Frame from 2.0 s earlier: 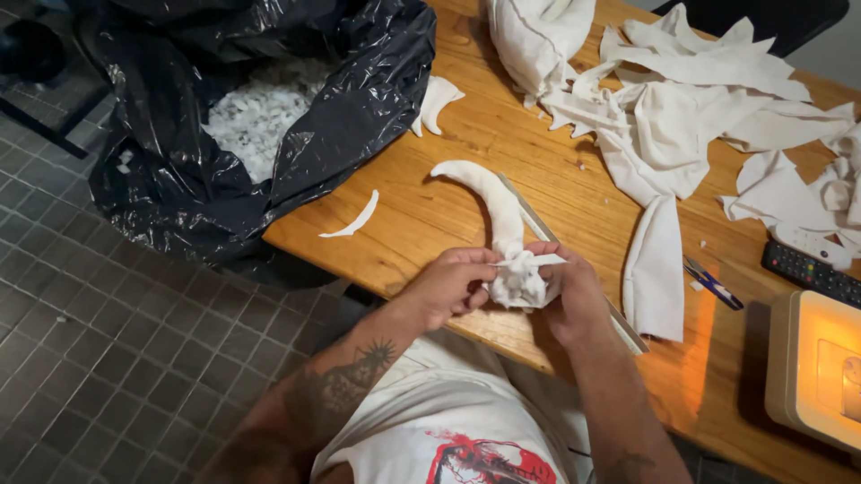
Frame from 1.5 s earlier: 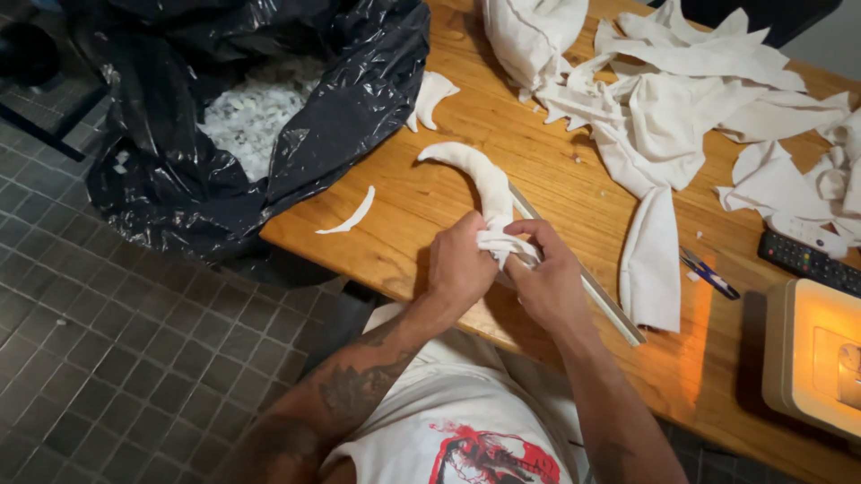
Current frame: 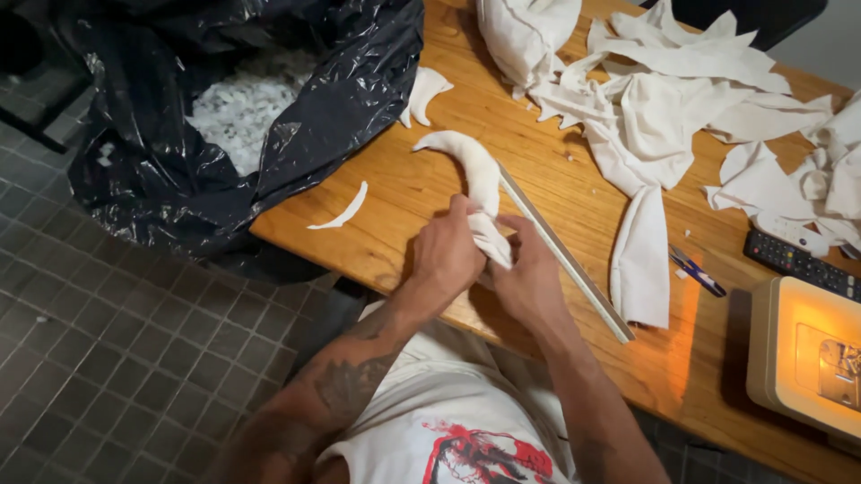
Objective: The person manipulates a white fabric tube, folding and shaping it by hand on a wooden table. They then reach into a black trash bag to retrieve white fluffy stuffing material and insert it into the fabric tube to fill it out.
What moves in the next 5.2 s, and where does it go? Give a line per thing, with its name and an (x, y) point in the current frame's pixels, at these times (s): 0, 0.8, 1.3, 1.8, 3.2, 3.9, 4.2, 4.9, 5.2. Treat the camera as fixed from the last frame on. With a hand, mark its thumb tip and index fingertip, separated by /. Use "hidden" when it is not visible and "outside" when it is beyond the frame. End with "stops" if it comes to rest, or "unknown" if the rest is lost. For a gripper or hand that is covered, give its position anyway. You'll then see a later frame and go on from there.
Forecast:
curved white fabric tube: (482, 181) (499, 171) (507, 160) (498, 175) (479, 167) (481, 175) (485, 177) (484, 183) (479, 190)
left hand: (473, 238)/(474, 209) (464, 238)/(469, 227) (470, 226)/(472, 230) (467, 223)/(472, 214) (454, 226)/(454, 214) (460, 232)/(462, 230) (477, 229)/(474, 228) (494, 193)/(508, 180) (475, 191)/(489, 179)
right hand: (492, 257)/(501, 221) (494, 258)/(486, 217) (491, 249)/(498, 227) (492, 241)/(489, 224) (478, 246)/(477, 198) (484, 236)/(491, 214) (484, 218)/(501, 178) (499, 212)/(502, 196) (497, 216)/(499, 204)

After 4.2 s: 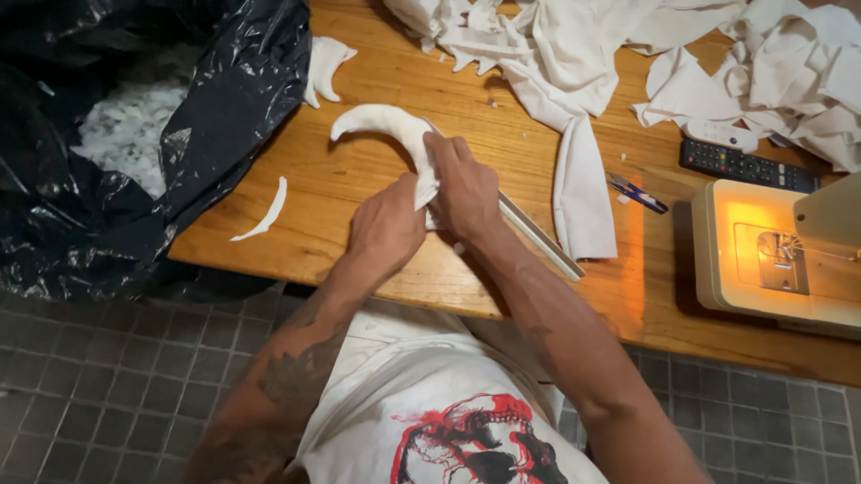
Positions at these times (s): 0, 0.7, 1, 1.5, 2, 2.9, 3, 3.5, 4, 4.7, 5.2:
curved white fabric tube: (414, 142) (402, 150) (399, 159) (402, 156) (406, 162) (404, 169) (408, 168) (387, 170) (389, 179) (391, 170) (392, 178)
left hand: (417, 199)/(415, 198) (417, 159)/(432, 142) (398, 161)/(414, 144) (399, 165)/(426, 138) (407, 183)/(398, 194) (379, 171)/(382, 192) (392, 176)/(393, 194) (401, 187)/(405, 200) (403, 201)/(400, 216) (399, 186)/(402, 195) (410, 202)/(411, 216)
right hand: (424, 185)/(431, 140) (420, 179)/(419, 161) (419, 183)/(418, 170) (425, 193)/(421, 185) (429, 184)/(430, 158) (414, 196)/(417, 169) (419, 180)/(422, 161) (418, 214)/(404, 173) (409, 216)/(412, 191) (414, 203)/(411, 166) (416, 193)/(419, 174)

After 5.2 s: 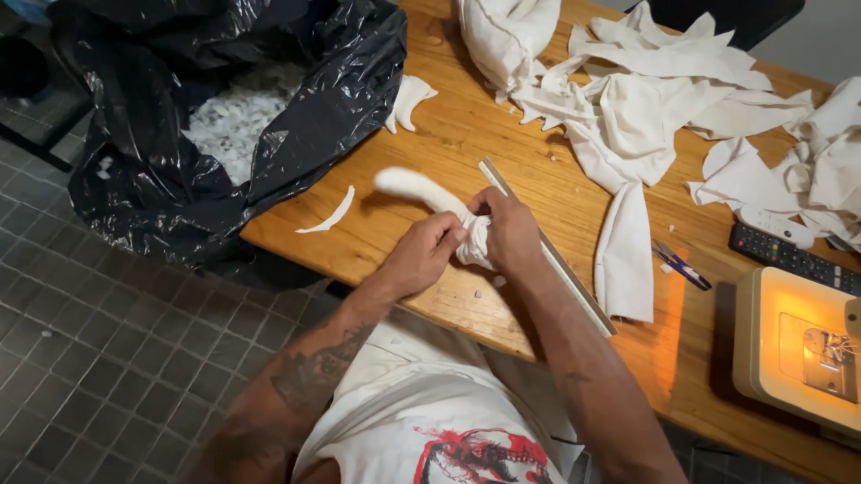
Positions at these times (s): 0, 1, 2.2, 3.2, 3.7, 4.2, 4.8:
curved white fabric tube: (449, 206) (446, 183) (449, 165) (446, 159) stops
left hand: (462, 230)/(459, 243) (476, 215)/(465, 198) (451, 179)/(445, 175) (417, 284)/(406, 294) (378, 335)/(380, 328) (393, 379)/(372, 384) (463, 211)/(472, 188)
right hand: (466, 225)/(472, 208) (467, 217)/(470, 203) (518, 227)/(539, 210) (436, 308)/(435, 304) (455, 218)/(453, 226) (484, 203)/(490, 183) (500, 212)/(501, 178)

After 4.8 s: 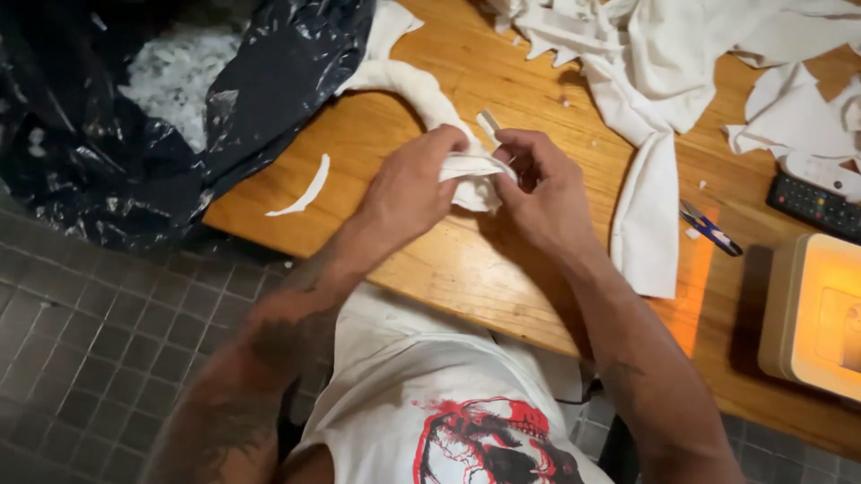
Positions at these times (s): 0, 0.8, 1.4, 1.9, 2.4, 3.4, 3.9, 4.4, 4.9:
curved white fabric tube: (439, 113) (433, 123) (429, 109) (422, 100) (479, 118) (479, 118) (479, 118) (479, 118) (466, 120)
flat white fabric sleeve: (648, 192) (648, 192) (648, 192) (648, 192) (648, 192) (634, 117) (624, 63) stops
handful of white fluffy stuffing: hidden hidden hidden (156, 39) (452, 18) (669, 190) (685, 196) (678, 171) (678, 171)
left hand: (456, 176)/(465, 150) (196, 61)/(190, 44) (282, 122)/(264, 122) (172, 52)/(173, 48) (506, 18)/(422, 17) (647, 173)/(687, 154) (637, 204)/(714, 155) (470, 214)/(451, 163) (490, 178)/(480, 166)
right hand: (499, 177)/(500, 136) (485, 200)/(487, 195) (499, 188)/(500, 182) (500, 203)/(497, 197) (582, 233)/(577, 229) unknown

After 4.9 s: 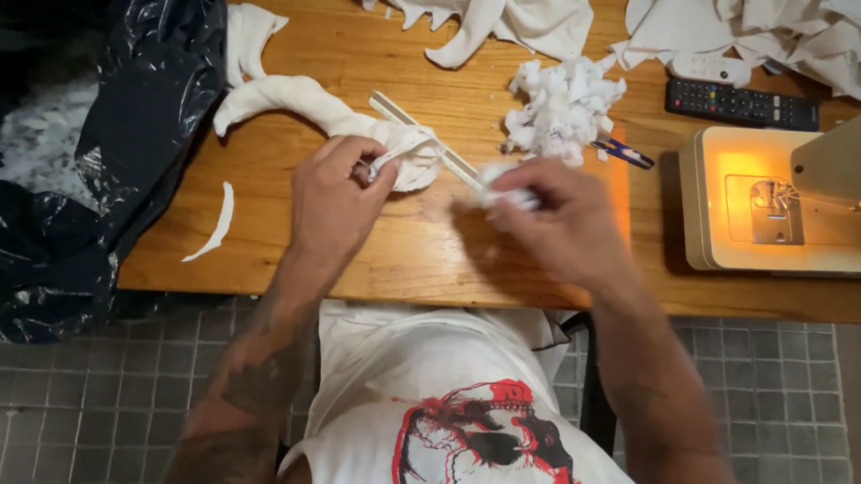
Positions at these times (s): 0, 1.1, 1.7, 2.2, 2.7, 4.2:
curved white fabric tube: (336, 116) (349, 133) (332, 130) (316, 115) (301, 118) (350, 108)
wad of white stuffing: hidden hidden hidden (405, 174) (378, 160) hidden
left hand: (397, 162)/(382, 154) (412, 192)/(409, 200) (389, 173)/(376, 174) (368, 140)/(363, 146) (400, 178)/(374, 147) (400, 193)/(379, 189)
right hand: (499, 204)/(497, 180) (411, 161)/(415, 131) (508, 107)/(545, 90) (408, 182)/(416, 159) (377, 191)/(376, 136) (399, 149)/(413, 151)

